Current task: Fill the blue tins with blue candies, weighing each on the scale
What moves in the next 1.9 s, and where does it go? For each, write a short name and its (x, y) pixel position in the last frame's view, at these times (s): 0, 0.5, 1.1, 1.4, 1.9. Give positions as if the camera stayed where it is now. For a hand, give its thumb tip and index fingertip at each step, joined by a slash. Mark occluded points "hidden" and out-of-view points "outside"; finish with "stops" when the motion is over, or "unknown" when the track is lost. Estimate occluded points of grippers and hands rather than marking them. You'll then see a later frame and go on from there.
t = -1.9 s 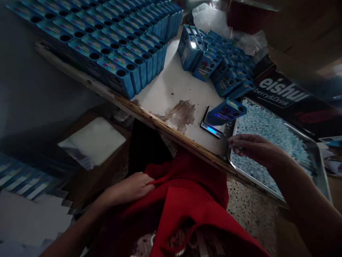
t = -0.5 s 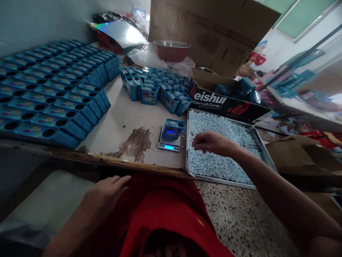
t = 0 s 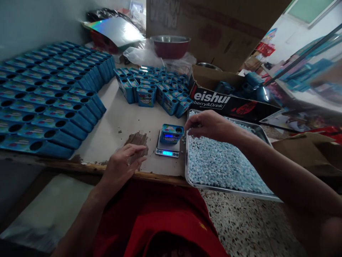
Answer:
left hand: (145, 157)/(146, 149) (140, 153)/(140, 147) (132, 143)/(133, 141) (143, 141)/(144, 138) (173, 138)/(174, 124)
right hand: (189, 133)/(185, 133) (181, 128)/(174, 132) (200, 155)/(196, 154) (202, 145)/(202, 145) (181, 127)/(179, 126)

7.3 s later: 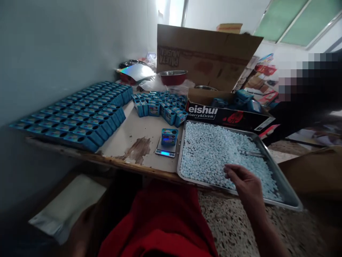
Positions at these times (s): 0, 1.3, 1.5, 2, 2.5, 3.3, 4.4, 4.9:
handful of light blue candies: hidden (194, 133) (184, 124) (191, 133) (198, 141) (187, 124) (197, 135) (181, 123)
left hand: (98, 201)/(96, 199) (164, 137)/(162, 125) (156, 125)/(159, 121) (153, 122)/(153, 121) (155, 122)/(154, 122) (173, 131)/(172, 131) (154, 129)/(153, 128) (159, 132)/(157, 128)
right hand: (224, 167)/(223, 166) (190, 136)/(190, 137) (179, 129)/(179, 129) (176, 123)/(176, 124) (198, 138)/(200, 135) (183, 124)/(185, 128) (196, 135)/(197, 130) (176, 130)/(176, 128)

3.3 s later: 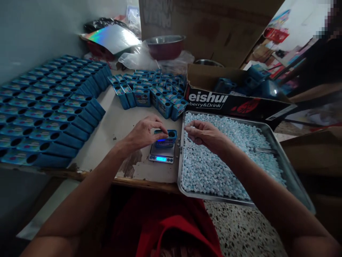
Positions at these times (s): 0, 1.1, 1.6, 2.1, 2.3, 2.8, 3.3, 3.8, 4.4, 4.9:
blue candy tin: (164, 108) (164, 108) (164, 108) (164, 108) (164, 108) (164, 108) (164, 108) (164, 108) (163, 109) (169, 120)
handful of light blue candies: (189, 128) (200, 135) (180, 126) (172, 131) hidden hidden hidden hidden hidden hidden
left hand: (169, 136)/(168, 134) (143, 133)/(141, 129) (149, 138)/(147, 130) (149, 139)/(148, 131) (148, 138)/(147, 131) (147, 138)/(146, 131) (152, 137)/(150, 129) (161, 139)/(160, 125) (169, 142)/(170, 124) (162, 142)/(162, 128)
right hand: (184, 128)/(187, 131) (199, 136)/(200, 128) (173, 135)/(173, 132) (173, 137)/(168, 132) (169, 134)/(170, 131) (165, 133)/(166, 131) (174, 120)/(176, 120) (180, 108)/(179, 108) (166, 106)/(168, 105) (172, 118)/(176, 121)

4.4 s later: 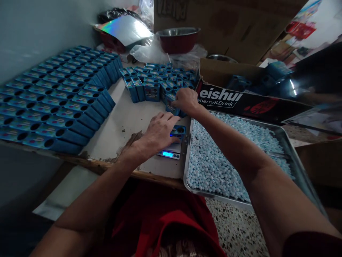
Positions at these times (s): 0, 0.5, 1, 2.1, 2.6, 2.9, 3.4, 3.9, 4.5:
blue candy tin: (176, 134) (173, 134) (138, 152) (137, 106) (102, 77) hidden hidden hidden hidden
blue candy tin: (172, 104) (179, 116) (173, 137) stops
left hand: (177, 138)/(179, 120) (170, 137)/(171, 123) (154, 155)/(145, 140) (145, 109)/(134, 92) (107, 76)/(107, 72) unknown
right hand: (175, 101)/(177, 100) (182, 114)/(185, 117) (195, 145)/(196, 141) (234, 142)/(230, 140) (227, 138)/(227, 137) (225, 139)/(223, 138) (206, 147)/(204, 143) (205, 138)/(207, 138) (174, 135)/(174, 132)

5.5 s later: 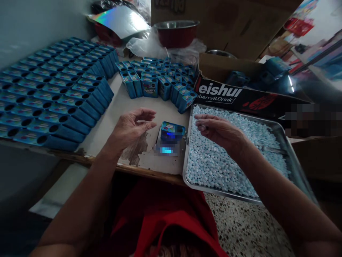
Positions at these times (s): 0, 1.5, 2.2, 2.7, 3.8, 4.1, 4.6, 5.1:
blue candy tin: (129, 86) (129, 86) (148, 107) hidden (170, 131) stops
handful of light blue candies: hidden hidden hidden hidden hidden (189, 130) (181, 120) (192, 126)
left hand: (157, 123)/(155, 114) (126, 77)/(124, 73) (149, 102)/(142, 102) unknown
right hand: (198, 122)/(195, 118) (209, 127)/(209, 126) (215, 131)/(214, 130) (208, 143)/(205, 140) (184, 134)/(185, 133) (185, 136)/(183, 133) (182, 123)/(175, 126) (187, 120)/(182, 123)

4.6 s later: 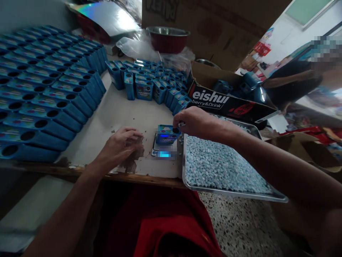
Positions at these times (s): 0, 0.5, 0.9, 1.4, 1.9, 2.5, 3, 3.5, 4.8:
handful of light blue candies: (181, 124) (190, 130) (197, 135) (204, 140) (184, 125) (213, 129) (201, 142) hidden (179, 124)
left hand: (144, 144)/(143, 138) (140, 143)/(140, 136) (143, 142)/(142, 135) (147, 139)/(145, 132) (148, 138)/(143, 131) (140, 141)/(138, 133) (148, 145)/(144, 135) (153, 143)/(148, 132) (147, 142)/(142, 132)
right hand: (182, 127)/(175, 130) (186, 124)/(181, 127) (206, 158)/(201, 155) (201, 141)/(202, 143) (180, 129)/(179, 130) (208, 122)/(213, 122) (198, 136)/(195, 138) (184, 125)/(180, 127) (181, 128)/(176, 132)

